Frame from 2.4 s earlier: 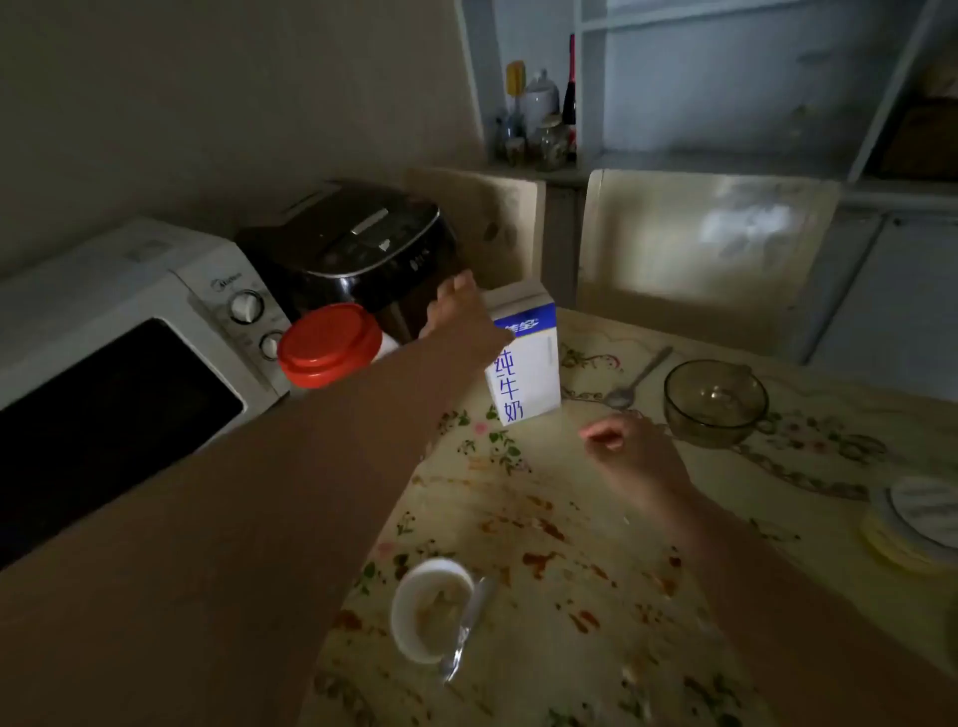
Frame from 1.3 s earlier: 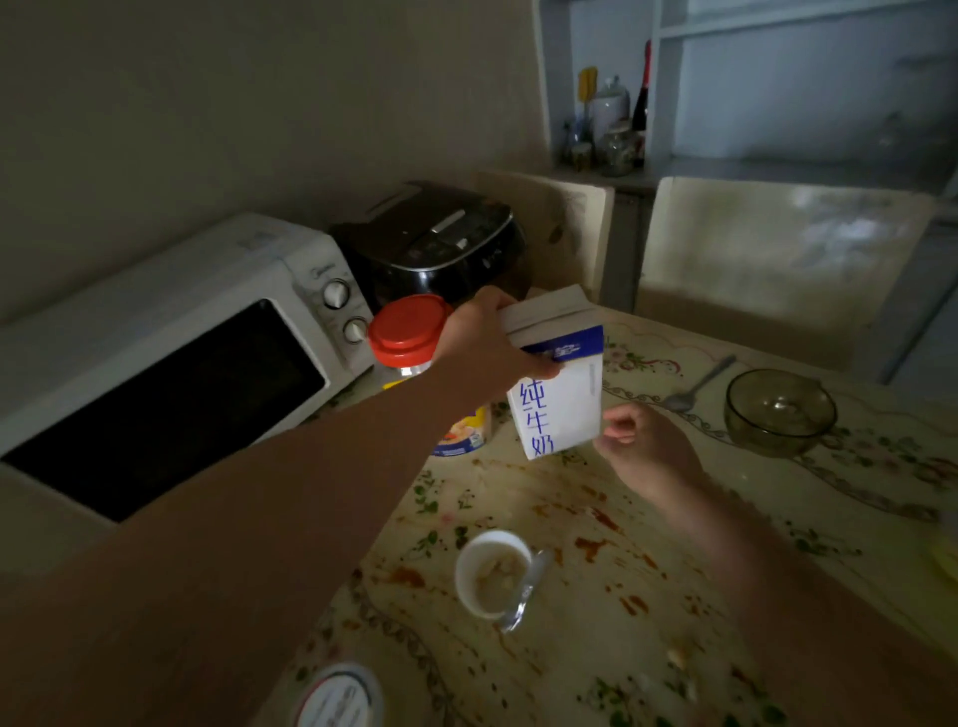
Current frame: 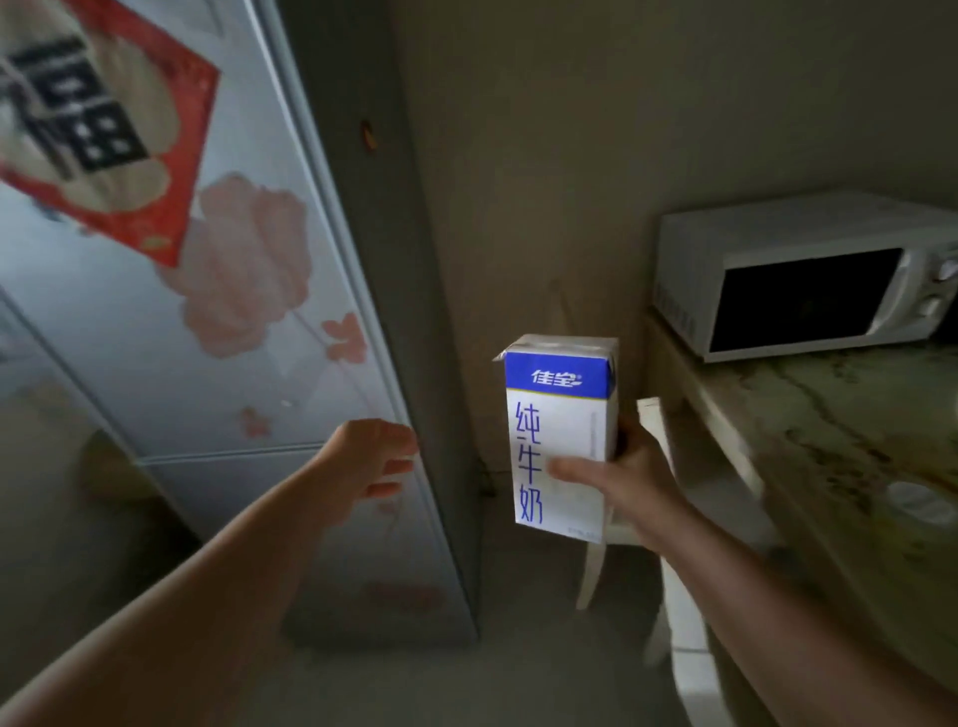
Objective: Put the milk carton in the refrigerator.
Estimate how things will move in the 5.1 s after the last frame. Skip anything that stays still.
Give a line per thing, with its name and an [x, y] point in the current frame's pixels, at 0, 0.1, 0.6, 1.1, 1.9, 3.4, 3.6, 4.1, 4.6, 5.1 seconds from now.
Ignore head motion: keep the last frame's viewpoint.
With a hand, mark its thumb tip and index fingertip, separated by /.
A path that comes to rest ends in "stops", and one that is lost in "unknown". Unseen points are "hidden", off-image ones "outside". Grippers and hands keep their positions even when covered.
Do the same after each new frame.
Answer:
white and blue milk carton: [561, 439] [519, 451] [347, 446] [240, 399] [112, 402] outside outside outside outside outside
upper refrigerator door with red decoration: [172, 210] [172, 210] [172, 210] [172, 210] [209, 230] [141, 269] [127, 289] [155, 329] [168, 320] [300, 298]
left hand: [406, 439]/[417, 442] [345, 462]/[358, 464] [201, 481]/[208, 486] [118, 436]/[116, 431] [75, 345]/[64, 366] outside outside outside outside outside
right hand: [543, 468]/[569, 425] [503, 477]/[531, 434] [344, 482]/[370, 441] [238, 434]/[270, 402] [135, 433]/[176, 405] outside/[51, 592] outside outside outside outside

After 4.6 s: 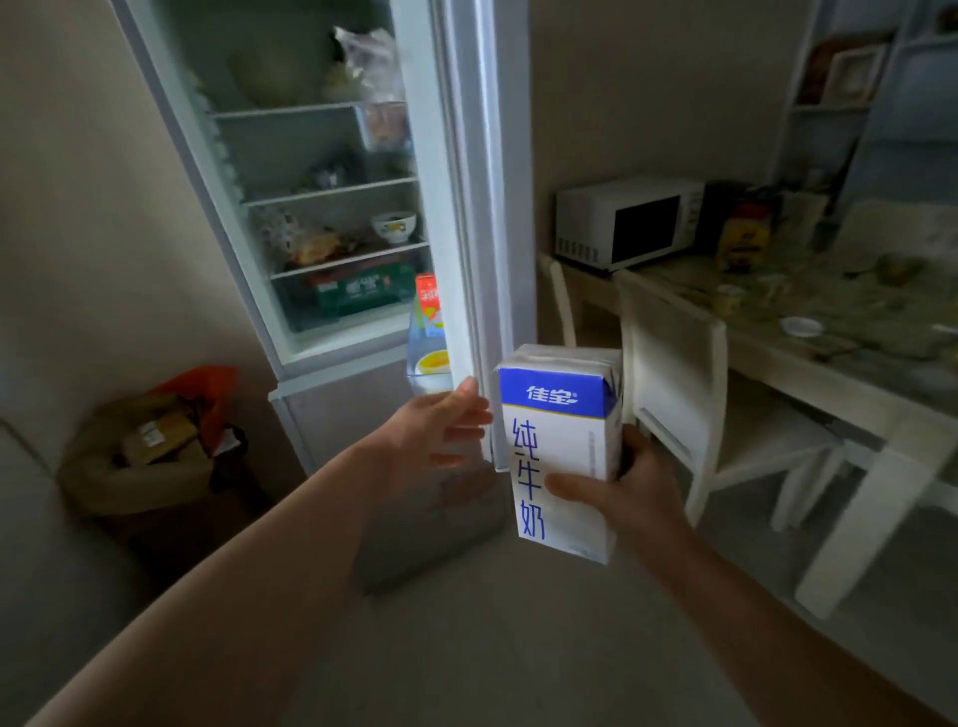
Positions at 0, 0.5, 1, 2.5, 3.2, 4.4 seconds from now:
white and blue milk carton: [561, 453] [398, 473] [427, 386] [522, 257] [525, 274] [538, 279]
upper refrigerator door with red decoration: [472, 202] [580, 171] stops
left hand: [477, 380]/[491, 407] [396, 459]/[396, 419] [432, 367]/[404, 336] [524, 252]/[494, 251] [527, 280]/[493, 279] [632, 359]/[622, 353]
right hand: [547, 485]/[581, 437] [406, 511]/[433, 449] [456, 404]/[451, 377] [582, 322]/[580, 331] [580, 321]/[580, 330] [697, 422]/[686, 421]

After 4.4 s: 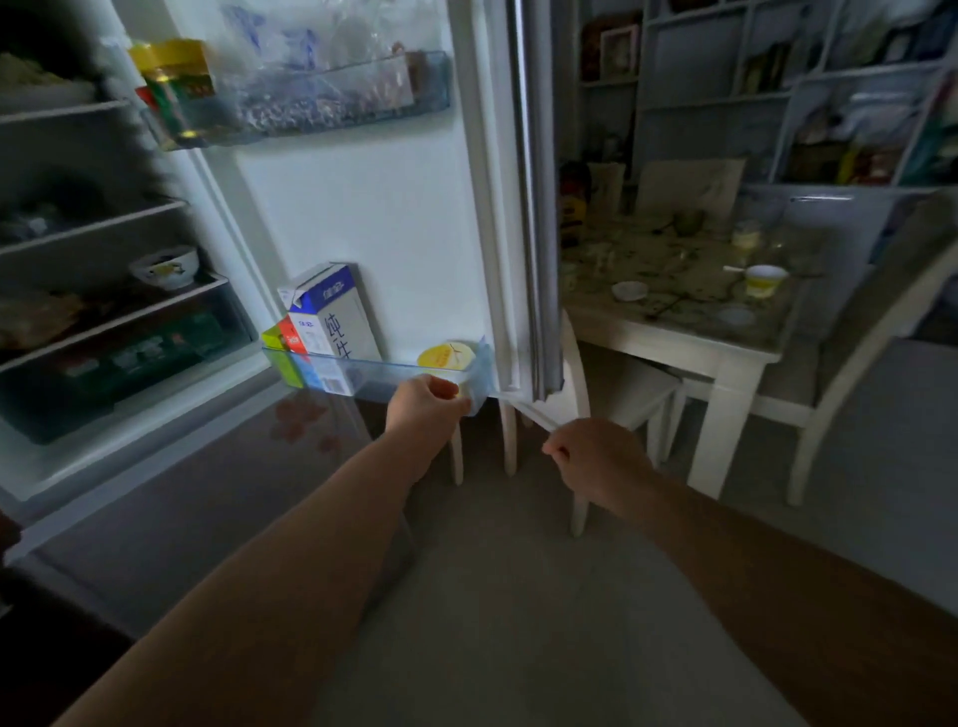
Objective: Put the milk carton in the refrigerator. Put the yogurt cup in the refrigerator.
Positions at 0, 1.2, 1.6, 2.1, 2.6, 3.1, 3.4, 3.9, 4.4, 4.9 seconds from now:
yellow yogurt cup with white printed lid: [745, 235] [745, 235] [745, 235] [745, 235] [745, 235] [739, 233] [740, 234] [715, 218] [664, 230] [622, 244]
left hand: [471, 395]/[459, 390] [711, 274]/[703, 269] [675, 245]/[670, 243] [694, 215]/[692, 217] [724, 208]/[721, 207] [708, 224]/[700, 226] [702, 225]/[696, 226] [686, 217]/[687, 214] [604, 233]/[600, 240] [562, 268]/[542, 268]
right hand: [554, 448]/[545, 447] [788, 294]/[769, 299] [741, 245]/[725, 253] [763, 211]/[749, 215] [761, 214]/[759, 208] [734, 234]/[745, 220] [734, 234]/[746, 221] [715, 211]/[712, 215] [664, 219]/[659, 224] [616, 235]/[619, 231]

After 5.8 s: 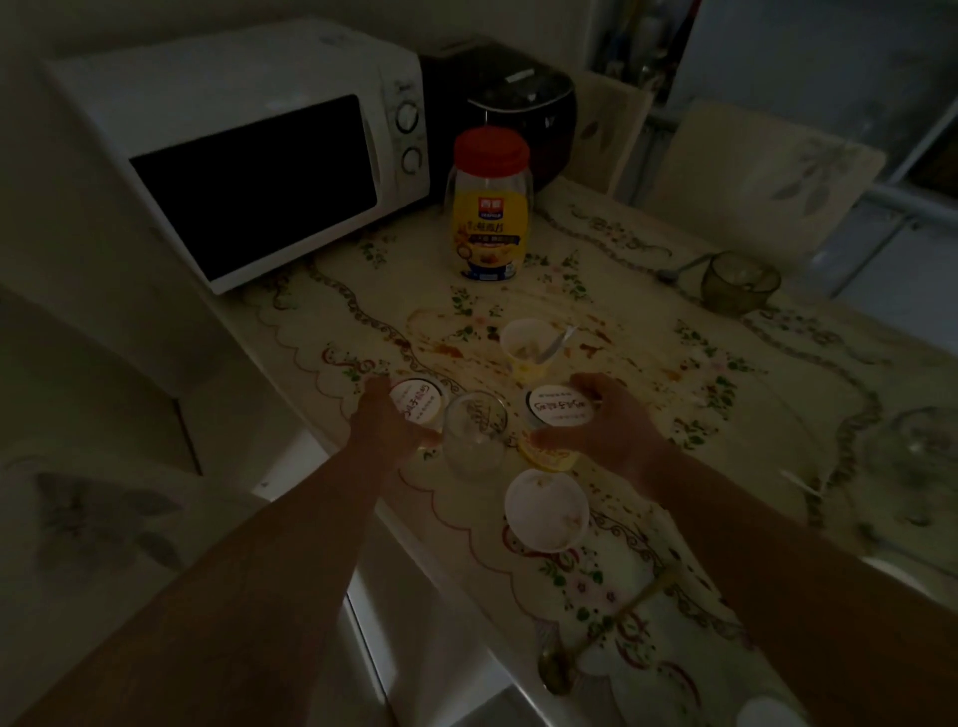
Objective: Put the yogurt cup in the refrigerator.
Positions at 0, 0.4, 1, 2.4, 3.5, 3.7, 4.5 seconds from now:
yellow yogurt cup with white printed lid: [557, 424] [569, 444] [617, 648] hidden hidden hidden hidden
yellow yogurt cup with white printed lid: [418, 411] [403, 410] [402, 584] hidden hidden hidden hidden
left hand: [440, 436]/[387, 383] [435, 438]/[365, 380] [455, 633]/[353, 546] unknown
right hand: [533, 434]/[570, 374] [538, 453]/[581, 388] [595, 717]/[609, 546] unknown

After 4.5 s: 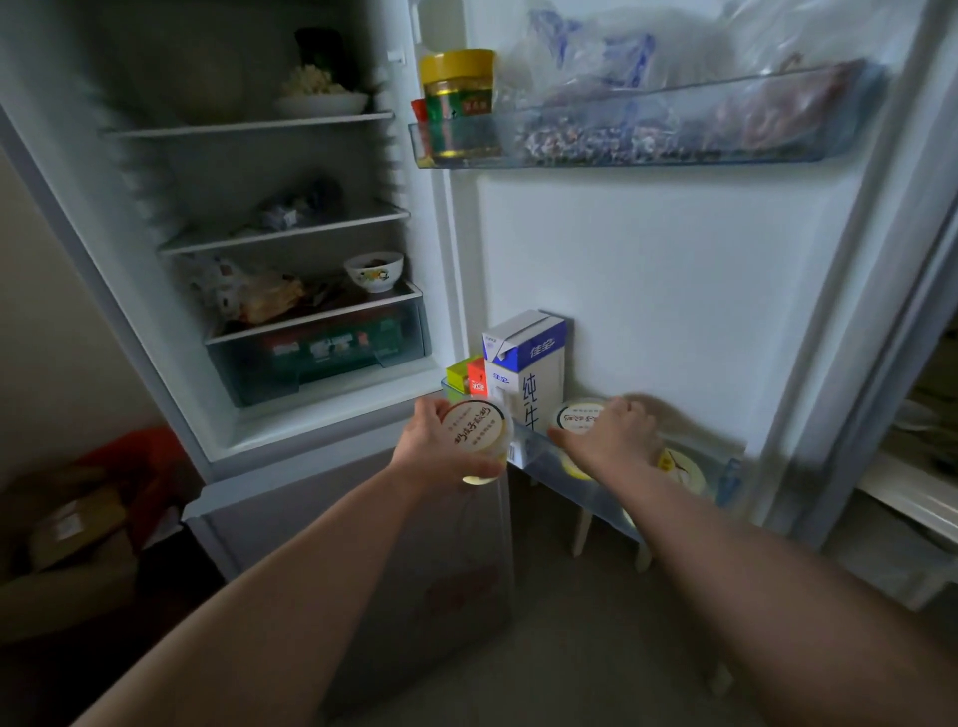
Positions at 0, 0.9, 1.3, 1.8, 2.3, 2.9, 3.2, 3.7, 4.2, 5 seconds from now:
upper refrigerator door with red decoration: [659, 217] [659, 217] [659, 217] [659, 217] [659, 217] [659, 195] [653, 192] [650, 192] [643, 207] [318, 244]
yellow yogurt cup with white printed lid: [582, 436] [581, 453] [593, 466] [593, 466] [593, 466] hidden hidden hidden hidden hidden
yellow yogurt cup with white printed lid: [476, 438] [491, 413] [568, 393] [592, 410] [599, 413] [605, 416] [605, 416] [605, 416] [605, 416] hidden
left hand: [504, 467]/[452, 404] [523, 442]/[471, 384] [597, 424]/[545, 364] [614, 428]/[575, 388] [620, 414]/[571, 377] [773, 428]/[712, 398] [813, 439]/[754, 403] [793, 457]/[726, 423] [715, 499]/[670, 461] [274, 584]/[254, 555]
right hand: [549, 425]/[617, 400] [585, 428]/[619, 396] [641, 456]/[654, 420] [649, 473]/[639, 476] [666, 469]/[652, 474] [908, 469]/[889, 429] [900, 435]/[941, 352] [865, 424]/[892, 348] [816, 470]/[853, 425] [423, 615]/[414, 555]

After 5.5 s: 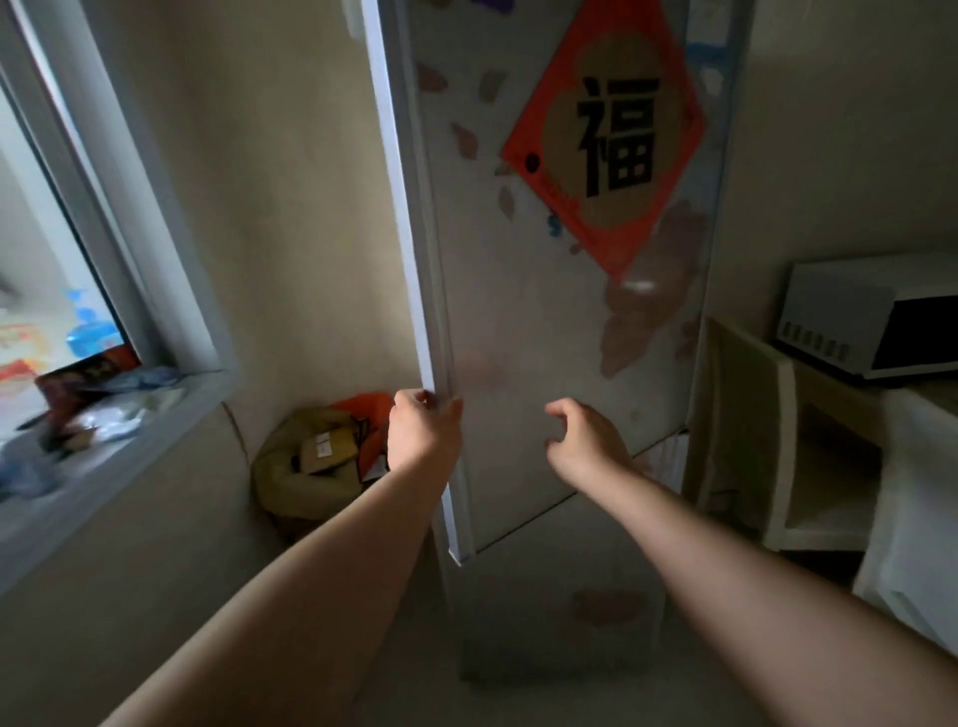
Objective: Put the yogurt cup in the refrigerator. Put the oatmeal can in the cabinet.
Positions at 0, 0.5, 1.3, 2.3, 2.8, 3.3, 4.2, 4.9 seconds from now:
upper refrigerator door with red decoration: [546, 255] [541, 237] [526, 242] [634, 265] [634, 265] hidden hidden hidden
left hand: [456, 395]/[433, 403] [405, 356]/[401, 373] [404, 333]/[391, 340] [816, 438]/[803, 442] outside outside unknown
right hand: [554, 437]/[548, 403] [503, 389]/[496, 338] [480, 370]/[476, 319] [922, 540]/[937, 494] outside outside unknown

